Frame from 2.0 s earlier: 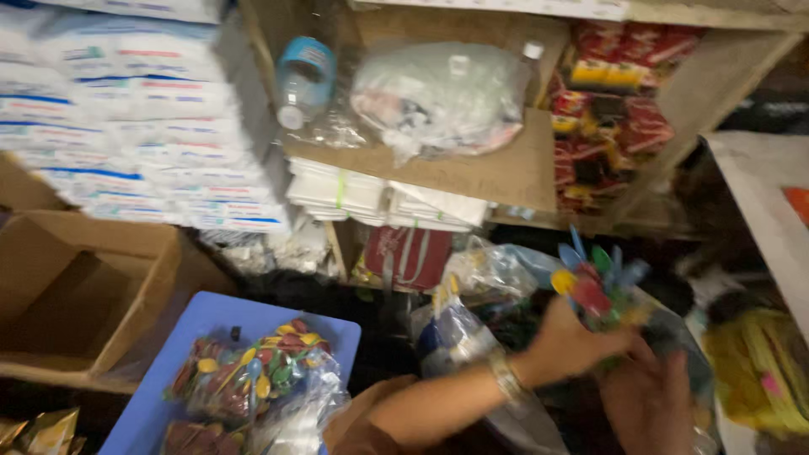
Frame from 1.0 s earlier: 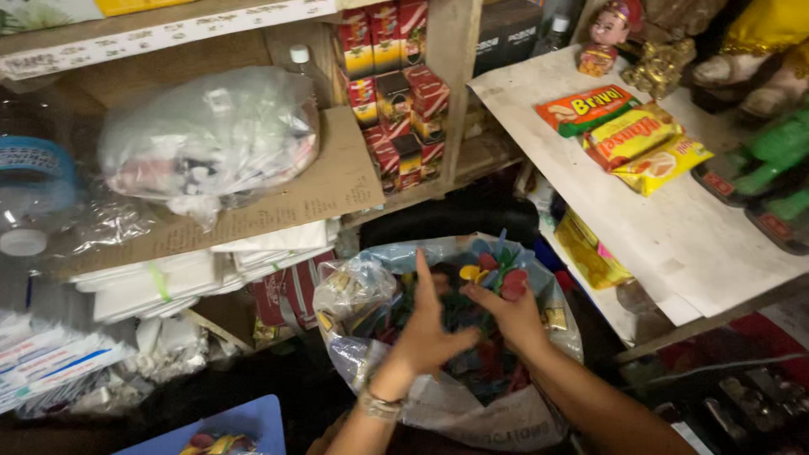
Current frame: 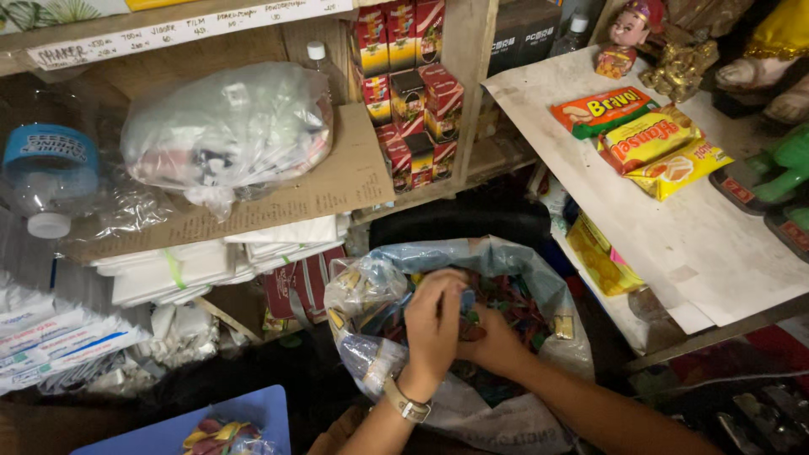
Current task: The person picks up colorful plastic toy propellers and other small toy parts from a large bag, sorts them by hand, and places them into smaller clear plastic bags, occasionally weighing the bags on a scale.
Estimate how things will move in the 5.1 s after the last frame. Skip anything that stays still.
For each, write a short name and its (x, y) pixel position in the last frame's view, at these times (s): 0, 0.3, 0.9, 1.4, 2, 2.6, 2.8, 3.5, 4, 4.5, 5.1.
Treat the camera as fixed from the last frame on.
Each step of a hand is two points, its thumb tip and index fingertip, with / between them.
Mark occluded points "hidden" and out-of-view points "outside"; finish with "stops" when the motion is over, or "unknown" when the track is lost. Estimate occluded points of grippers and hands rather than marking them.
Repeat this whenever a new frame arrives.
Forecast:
bunch of colorful plastic spoons: (465, 307) (469, 313) (472, 315) (519, 257) (466, 251) (500, 211) (505, 203) (478, 255) (482, 256) (482, 194) (453, 269)
small clear plastic bag: hidden hidden hidden (378, 288) (423, 299) (446, 289) (448, 296) (420, 280) (426, 281) (450, 284) (422, 301)
left hand: (459, 286)/(463, 279) (451, 288)/(468, 292) (435, 310)/(442, 297) (359, 292)/(366, 274) (411, 287)/(423, 244) (414, 296)/(436, 262) (423, 289)/(442, 264) (396, 280)/(409, 252) (399, 272)/(406, 251) (435, 283)/(428, 253) (415, 285)/(421, 244)
right hand: (447, 343)/(449, 315) (450, 336)/(455, 312) (450, 338)/(445, 302) (482, 277)/(487, 253) (433, 267)/(449, 227) (459, 242)/(465, 196) (463, 238)/(466, 204) (453, 277)/(453, 253) (468, 293)/(461, 263) (446, 197)/(443, 191) (428, 307)/(429, 260)

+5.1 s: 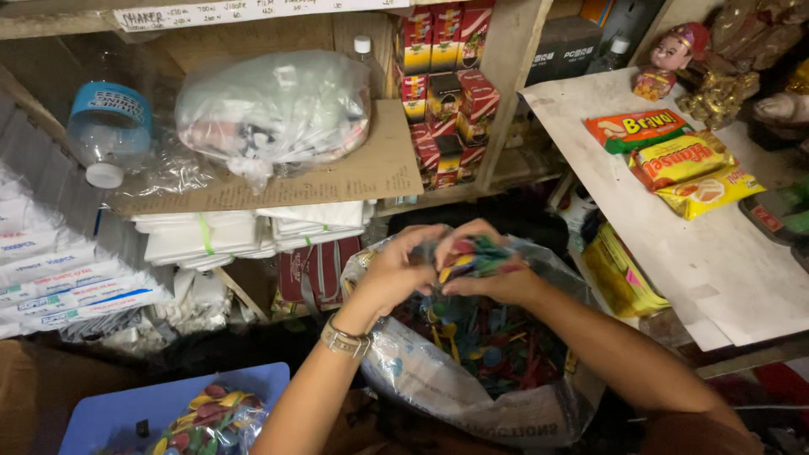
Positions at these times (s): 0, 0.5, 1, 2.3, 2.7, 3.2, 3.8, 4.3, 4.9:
bunch of colorful plastic spoons: (478, 259) (458, 257) (456, 255) hidden (428, 278) (433, 288) (417, 288) hidden hidden
small clear plastic bag: (442, 288) (450, 295) (453, 293) (455, 282) (431, 255) (435, 274) (417, 264) (433, 269) (415, 259)
left hand: (438, 272)/(448, 235) (456, 275)/(465, 248) (451, 265)/(461, 228) (469, 243)/(485, 222) (411, 223)/(421, 204) (415, 234)/(429, 234) (387, 231)/(402, 232) (413, 250)/(439, 214) (385, 238)/(399, 199)
right hand: (450, 293)/(456, 248) (475, 294)/(471, 268) (481, 283)/(464, 251) (470, 266)/(463, 256) (487, 271)/(470, 241) (476, 253)/(472, 243) (498, 343)/(492, 331) (480, 380)/(430, 329) (484, 359)/(452, 327)

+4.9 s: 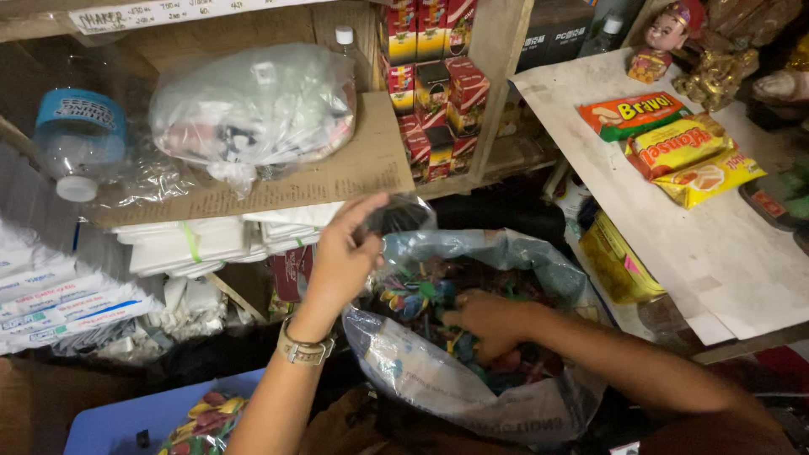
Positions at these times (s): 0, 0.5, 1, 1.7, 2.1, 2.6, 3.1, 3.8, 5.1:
small clear plastic bag: (407, 263) (407, 252) (432, 247) stops
small bunch of colorful plastic spoons: (458, 331) (450, 320) (481, 291) (478, 304) (482, 310) (499, 322) (515, 301) (496, 274) (513, 278)
left hand: (375, 243)/(387, 201) (383, 230)/(383, 192) (404, 263)/(392, 257) (515, 344)/(466, 271) (487, 311)/(474, 277) (511, 347)/(494, 280) (498, 306)/(509, 282) (502, 283)/(503, 253) (457, 239)/(469, 245)
right hand: (483, 359)/(450, 328) (482, 330)/(461, 304) (503, 310)/(484, 260) (480, 338)/(463, 280) (521, 355)/(502, 265) (498, 336)/(491, 290) (533, 303)/(524, 251) (476, 321)/(481, 262) (492, 292)/(486, 291)

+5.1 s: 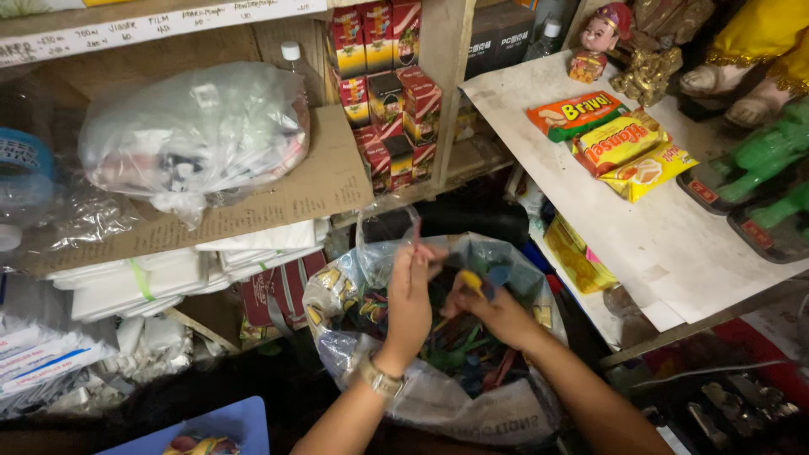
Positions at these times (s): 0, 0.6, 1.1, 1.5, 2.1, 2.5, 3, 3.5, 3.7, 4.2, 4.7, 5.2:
small clear plastic bag: (375, 278) (375, 278) (375, 278) (395, 300) (390, 304) (391, 306) (389, 312) (387, 312) (389, 308) (377, 310) (373, 297) (379, 289)
small bunch of colorful plastic spoons: (478, 283) (481, 272) (522, 202) (398, 180) (371, 229) (374, 237) (378, 240) (383, 257) hidden hidden hidden hidden
left hand: (417, 254)/(430, 258) (455, 292)/(461, 276) (372, 278)/(369, 259) (382, 268)/(376, 231) (364, 250)/(363, 236) (369, 255)/(364, 229) (375, 256)/(367, 226) (372, 257)/(364, 215) (373, 259)/(371, 216) (356, 259)/(365, 219) (351, 264)/(353, 218) (348, 261)/(346, 211)
right hand: (459, 300)/(453, 299) (472, 271)/(455, 270) (483, 216)/(493, 220) (375, 194)/(372, 200) (386, 255)/(393, 238) (407, 267)/(392, 238) (406, 263)/(393, 241) (402, 260)/(374, 240) (404, 266)/(397, 259) (431, 278)/(423, 270) (480, 376)/(433, 321) (482, 370)/(461, 347)

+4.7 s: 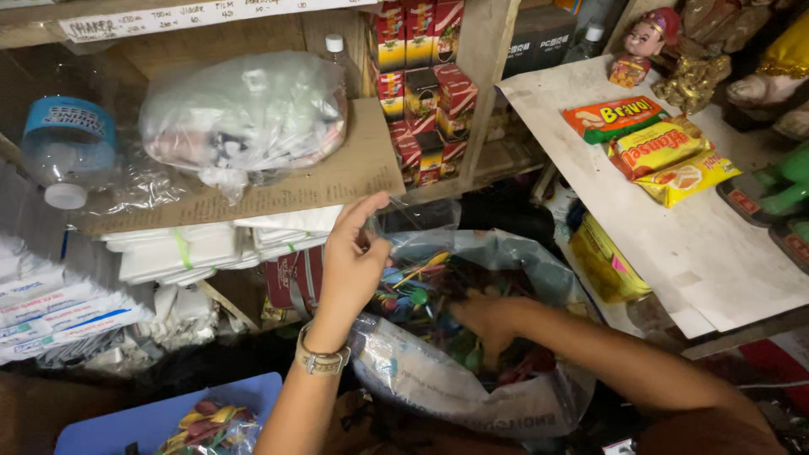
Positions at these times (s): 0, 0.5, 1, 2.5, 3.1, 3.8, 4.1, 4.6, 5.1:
small clear plastic bag: (411, 265) (414, 261) (413, 262) (489, 262) (489, 262) (489, 262) (489, 262) (489, 262) (489, 277)
handful of colorful plastic spoons: hidden (473, 345) (470, 321) (486, 274) (464, 301) (464, 308) (466, 318) (476, 319) (578, 229)
left hand: (383, 244)/(388, 200) (380, 241)/(382, 193) (380, 238)/(379, 190) (437, 306)/(431, 290) (483, 303)/(467, 268) (479, 309)/(436, 253) (482, 314)/(491, 287) (482, 316)/(481, 286) (486, 252)/(471, 265)
right hand: (497, 370)/(454, 313) (500, 364)/(480, 340) (503, 326)/(466, 308) (475, 295)/(473, 283) (462, 347)/(461, 308) (459, 345)/(456, 288) (455, 346)/(453, 318) (460, 354)/(448, 322) (527, 242)/(544, 218)

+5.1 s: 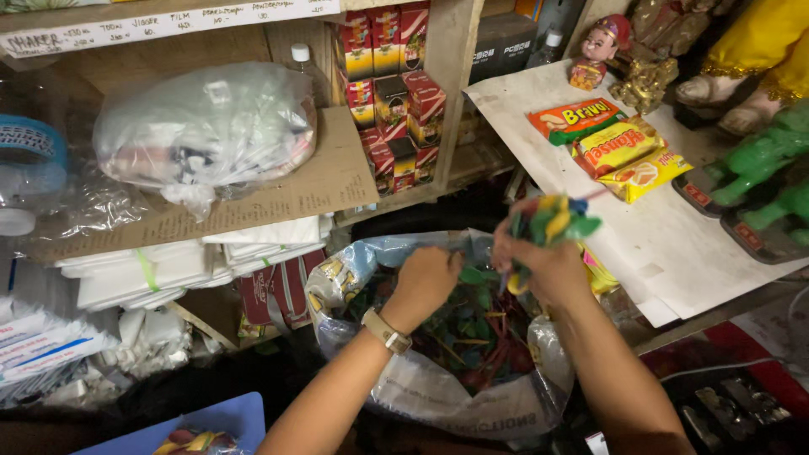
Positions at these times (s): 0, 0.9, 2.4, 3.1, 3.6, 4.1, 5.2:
small clear plastic bag: (465, 281) (425, 294) (419, 291) (411, 278) (409, 284) (394, 277) outside
handful of colorful plastic spoons: (546, 230) (426, 217) hidden hidden hidden hidden hidden
left hand: (460, 256)/(446, 269) (415, 254)/(422, 212) (397, 241)/(412, 212) (387, 240)/(406, 209) (376, 245)/(399, 214) (357, 239)/(381, 226) outside
right hand: (498, 245)/(513, 221) (404, 240)/(411, 208) (408, 276)/(409, 262) (431, 275)/(434, 260) (439, 282)/(427, 266) (447, 368)/(422, 321) (443, 364)/(409, 340)

